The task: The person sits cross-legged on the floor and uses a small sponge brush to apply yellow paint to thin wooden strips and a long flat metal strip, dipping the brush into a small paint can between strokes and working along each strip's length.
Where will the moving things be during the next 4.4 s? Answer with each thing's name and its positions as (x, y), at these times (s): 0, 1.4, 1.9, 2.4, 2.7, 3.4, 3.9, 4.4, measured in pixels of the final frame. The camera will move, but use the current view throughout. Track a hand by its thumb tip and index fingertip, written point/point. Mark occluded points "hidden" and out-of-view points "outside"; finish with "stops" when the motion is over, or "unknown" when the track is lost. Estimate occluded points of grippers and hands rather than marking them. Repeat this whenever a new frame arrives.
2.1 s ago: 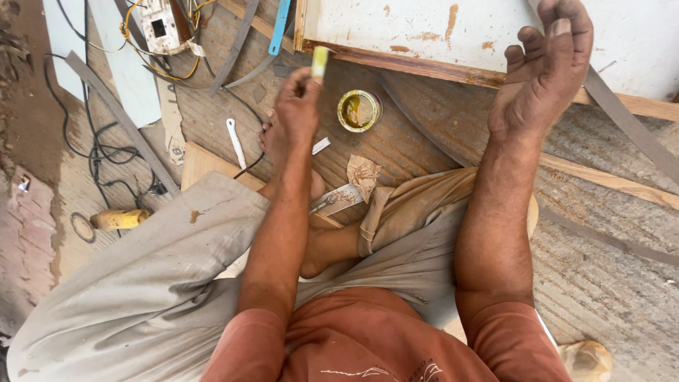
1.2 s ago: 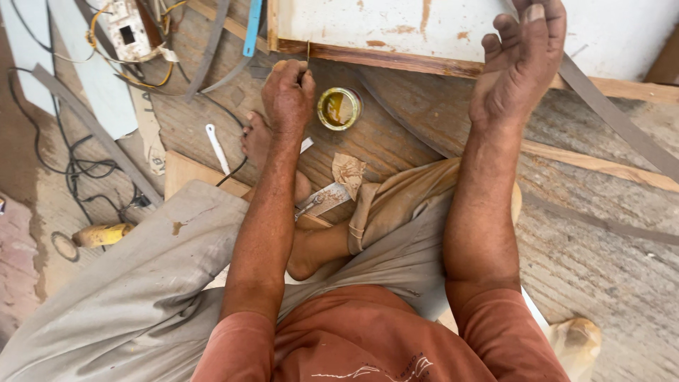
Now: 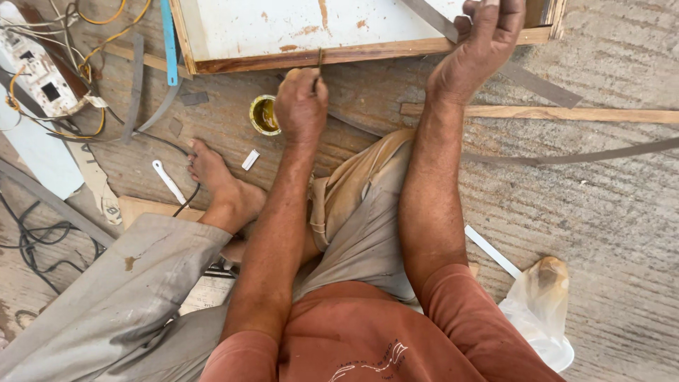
short applicator strip with yellow tip: (319, 62) (339, 66) (430, 60) (422, 61) (424, 63) (470, 61) (371, 71) (452, 66)
curved grey laminate strip: (496, 62) (503, 16) stops
left hand: (317, 76)/(315, 69) (339, 75)/(335, 77) (427, 68)/(425, 69) (418, 70)/(417, 63) (419, 75)/(414, 65) (465, 70)/(466, 71) (378, 78)/(358, 73) (449, 78)/(447, 79)
right hand: outside (625, 183)/(655, 179) (636, 193)/(671, 190) (631, 193)/(665, 190) (631, 193)/(664, 190) stops

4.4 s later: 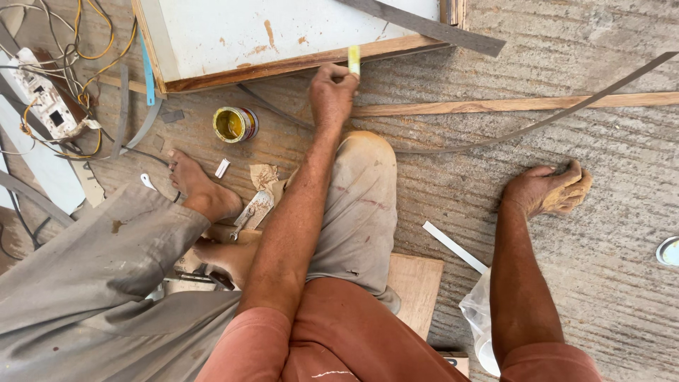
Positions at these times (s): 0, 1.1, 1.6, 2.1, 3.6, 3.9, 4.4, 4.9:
short applicator strip with yellow tip: (354, 62) (302, 75) (226, 110) (261, 161) hidden hidden hidden hidden
white edging strip with grey back: (455, 247) (455, 247) (455, 247) (455, 247) (455, 247) (455, 247) (442, 249) (424, 219)
left hand: (354, 73)/(352, 73) (302, 94)/(262, 59) (229, 125)/(225, 119) (256, 175)/(255, 167) outside (113, 274)/(90, 252) (194, 229)/(190, 207) (138, 264)/(133, 236)
right hand: (552, 169)/(578, 160) (546, 165)/(569, 159) (523, 168)/(542, 164) (482, 191)/(513, 179) (387, 231)/(393, 219) (372, 245)/(377, 233) (393, 260)/(399, 250) (398, 243)/(404, 237)

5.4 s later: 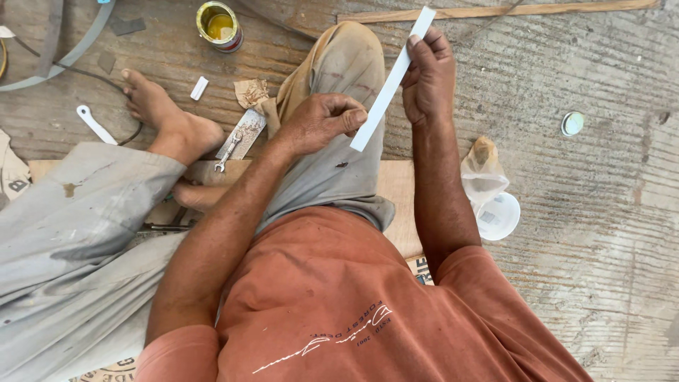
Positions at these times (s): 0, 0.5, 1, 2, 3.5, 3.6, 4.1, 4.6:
white edging strip with grey back: (393, 80) (389, 77) (426, 82) outside (219, 9) (219, 9) (208, 9) (183, 1)
short grey and white edging offcut: hidden hidden (465, 35) (443, 44) stops
left hand: (364, 117)/(363, 118) (362, 108)/(353, 106) (408, 85)/(403, 82) outside outside outside outside outside
right hand: (415, 39)/(418, 29) (369, 90)/(369, 82) (446, 54)/(445, 49) (242, 19)/outside (230, 17)/outside (229, 17)/outside (228, 15)/outside (234, 19)/outside

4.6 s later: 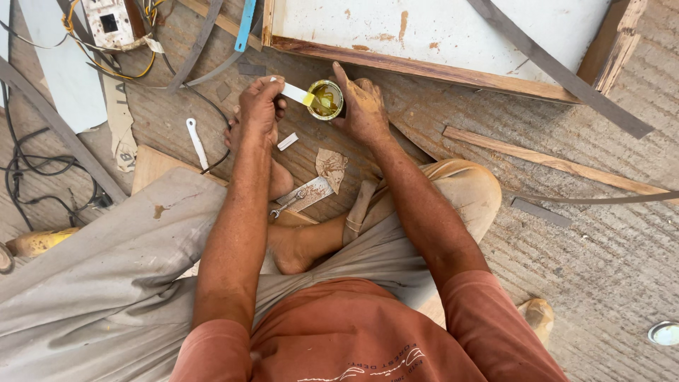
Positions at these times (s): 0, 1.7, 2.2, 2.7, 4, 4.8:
white edging strip with grey back: (294, 92) (437, 104) (526, 107) (595, 103) (577, 109) (576, 104)
left hand: (283, 74)/(283, 73) (426, 103)/(423, 94) (522, 106)/(522, 100) (587, 102)/(595, 101) (565, 113)/(569, 114) (565, 103)/(570, 105)
right hand: (332, 124)/(336, 60) outside (655, 241)/outside (657, 243)/outside (647, 244)/outside (647, 243)/outside

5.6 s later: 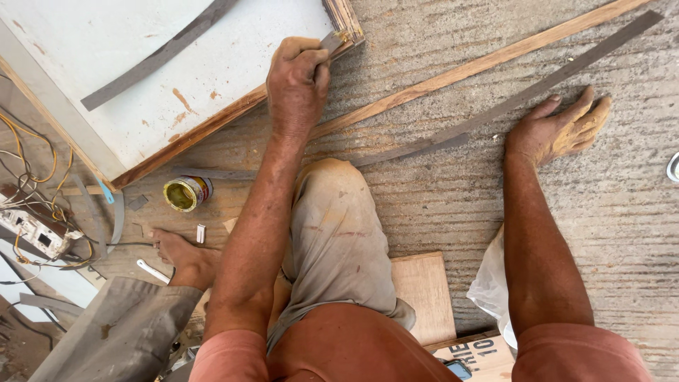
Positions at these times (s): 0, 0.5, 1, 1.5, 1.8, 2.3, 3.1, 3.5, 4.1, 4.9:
white edging strip with grey back: (332, 42) (325, 35) (330, 25) (331, 45) (341, 31) (346, 11) (323, 17) (336, 18) (320, 46) (313, 64)
left hand: (324, 45)/(330, 44) (319, 35)/(321, 42) (324, 28)/(324, 27) (328, 37)/(329, 36) (335, 13)/(337, 12) outside (318, 15)/(318, 7) (333, 12)/(333, 8) (316, 45)/(317, 38) (299, 71)/(298, 74)

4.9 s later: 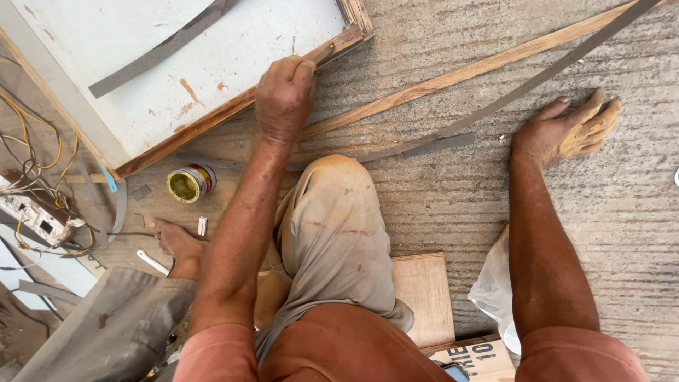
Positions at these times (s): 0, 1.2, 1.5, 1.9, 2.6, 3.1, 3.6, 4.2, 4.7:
white edging strip with grey back: (321, 55) (309, 74) (337, 52) (326, 64) (359, 43) (302, 69) (306, 70) (290, 88) (273, 104)
left hand: (307, 63)/(306, 65) (320, 93)/(308, 85) (350, 70)/(342, 66) (337, 79)/(326, 70) (362, 54)/(357, 57) (309, 80)/(308, 81) (316, 85)/(315, 87) (288, 94)/(286, 95) (270, 108)/(270, 110)

